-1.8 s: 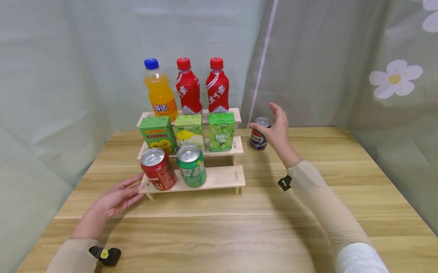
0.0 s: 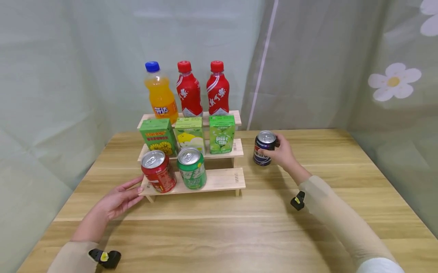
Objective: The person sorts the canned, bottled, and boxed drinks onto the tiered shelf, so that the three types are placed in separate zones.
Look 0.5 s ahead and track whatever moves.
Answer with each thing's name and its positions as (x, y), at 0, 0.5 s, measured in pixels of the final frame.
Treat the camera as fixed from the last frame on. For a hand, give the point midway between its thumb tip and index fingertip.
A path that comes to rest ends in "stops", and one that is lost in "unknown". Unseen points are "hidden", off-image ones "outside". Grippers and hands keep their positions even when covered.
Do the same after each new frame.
dark blue Pepsi can: (264, 149) (257, 157)
right hand: (258, 142) (251, 150)

